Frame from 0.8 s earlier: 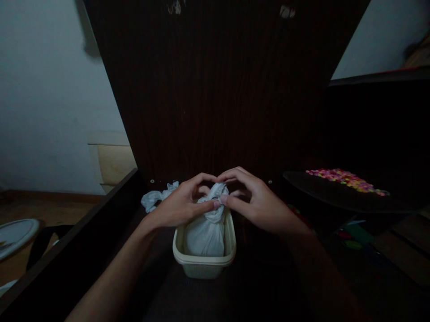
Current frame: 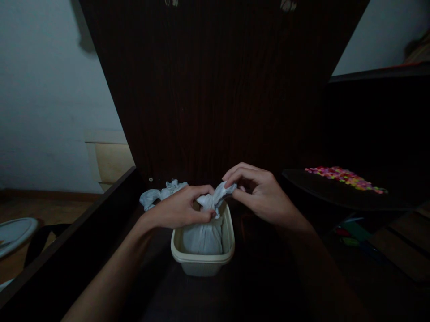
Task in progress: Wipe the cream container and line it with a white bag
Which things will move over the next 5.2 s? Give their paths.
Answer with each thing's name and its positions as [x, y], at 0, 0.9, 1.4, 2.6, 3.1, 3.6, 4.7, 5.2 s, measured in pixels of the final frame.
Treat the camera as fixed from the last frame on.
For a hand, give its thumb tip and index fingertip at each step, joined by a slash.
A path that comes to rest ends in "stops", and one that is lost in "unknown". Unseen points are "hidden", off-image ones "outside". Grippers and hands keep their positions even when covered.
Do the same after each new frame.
left hand: [217, 215]/[216, 208] [214, 211]/[217, 208] [222, 205]/[219, 198] [215, 214]/[221, 189] [225, 205]/[225, 205] [227, 199]/[227, 203] [221, 218]/[226, 191] [216, 223]/[213, 188]
right hand: [231, 189]/[225, 191] [228, 197]/[215, 196] [221, 201]/[213, 192] [222, 197]/[221, 175] [230, 191]/[222, 184] [224, 190]/[221, 180] [231, 179]/[233, 177] [218, 208]/[211, 192]

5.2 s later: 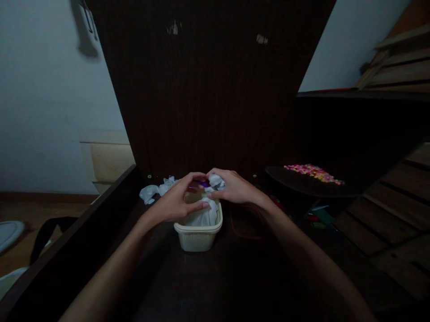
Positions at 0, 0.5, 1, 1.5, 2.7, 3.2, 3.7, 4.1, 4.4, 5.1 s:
cream plastic container: [198, 224] [198, 222] [199, 222] [199, 221] [198, 220] [199, 220] [207, 240] [215, 261] [214, 259] [211, 255]
filled white plastic bag: [205, 214] [198, 214] [200, 213] [230, 163] [226, 186] stops
purple cloth: [201, 184] [201, 184] [201, 184] [201, 184] [201, 184] [201, 184] [201, 184] [201, 184] [201, 184] [189, 180]
left hand: [209, 205]/[206, 179] [193, 249]/[182, 190] [202, 245]/[192, 199] [201, 246]/[191, 201] stops
right hand: [210, 195]/[205, 183] [209, 196]/[205, 202] [216, 196]/[209, 199] [247, 136]/[247, 135] [229, 185]/[231, 176] [242, 239]/[238, 209] [241, 239]/[235, 207] [227, 223]/[224, 208] [191, 201]/[194, 198] [204, 173]/[204, 176]

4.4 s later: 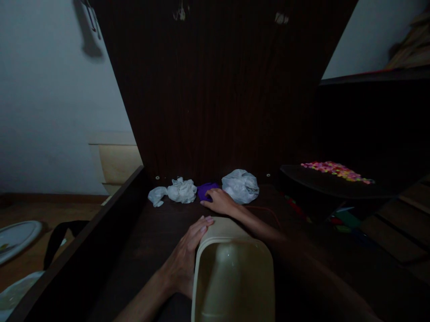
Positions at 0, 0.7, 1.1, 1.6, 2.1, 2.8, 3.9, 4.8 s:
cream plastic container: [233, 273] [229, 268] [217, 229] [220, 223] [219, 230] [219, 233] [221, 236] [215, 233]
purple cloth: [206, 191] [208, 184] hidden [224, 264] [219, 260] [217, 232] [226, 236] [215, 255]
left hand: [216, 285]/[206, 230] [215, 289]/[202, 223] [211, 243]/[195, 202] [215, 244]/[200, 205] [213, 247]/[197, 204] [213, 252]/[201, 211] [214, 255]/[205, 212] [209, 252]/[200, 207]
right hand: [202, 203]/[205, 200] [214, 173]/[215, 176] [241, 166]/[243, 170] [216, 223]/[213, 225] [215, 298]/[204, 254] [200, 297]/[199, 260] [210, 259]/[207, 237] [205, 321]/[196, 263]

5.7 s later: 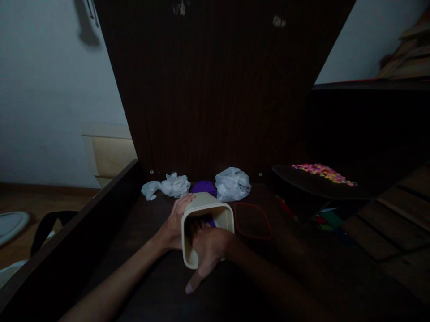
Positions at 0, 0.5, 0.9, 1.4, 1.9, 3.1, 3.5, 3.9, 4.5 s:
purple cloth: [207, 223] [200, 238] [210, 249] [207, 232] [208, 223] [211, 230] [208, 232] [211, 245] [208, 226]
right hand: [191, 298]/[191, 237] [173, 305]/[179, 243] [202, 274]/[193, 256] [203, 280]/[197, 235] [196, 300]/[196, 252] [198, 248]/[194, 235] [187, 277]/[186, 252] [204, 267]/[196, 253] [198, 297]/[198, 257]

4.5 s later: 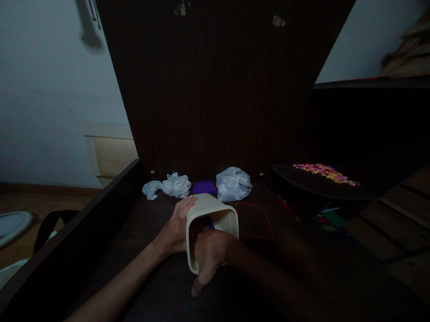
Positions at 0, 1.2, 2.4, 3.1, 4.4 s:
cream plastic container: [212, 230] [216, 212] [209, 226] stops
purple cloth: [208, 225] [214, 234] hidden [208, 249] [209, 250]
left hand: [202, 235]/[196, 204] [195, 226]/[195, 200] [200, 232]/[195, 205] [199, 237]/[194, 204] [200, 239]/[197, 206]
right hand: [198, 297]/[198, 257] [213, 249]/[201, 231] [181, 299]/[187, 250] [209, 276]/[196, 249] [205, 270]/[196, 257]

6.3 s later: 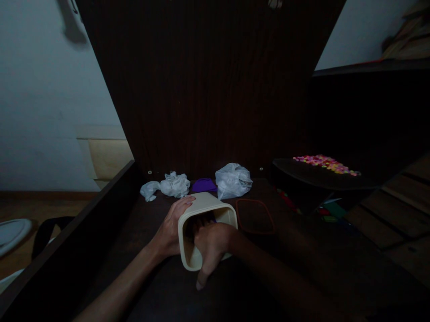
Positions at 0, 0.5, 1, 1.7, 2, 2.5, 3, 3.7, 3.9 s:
purple cloth: [208, 221] [201, 246] [206, 229] [198, 241] [210, 244] [209, 221] [204, 245] [207, 220] [203, 221]
right hand: [198, 296]/[199, 248] [195, 266]/[187, 248] [205, 291]/[194, 233] [187, 264]/[182, 247] [203, 274]/[196, 246] [196, 294]/[194, 235] [195, 262]/[188, 247] [197, 296]/[190, 227] [193, 297]/[188, 234]

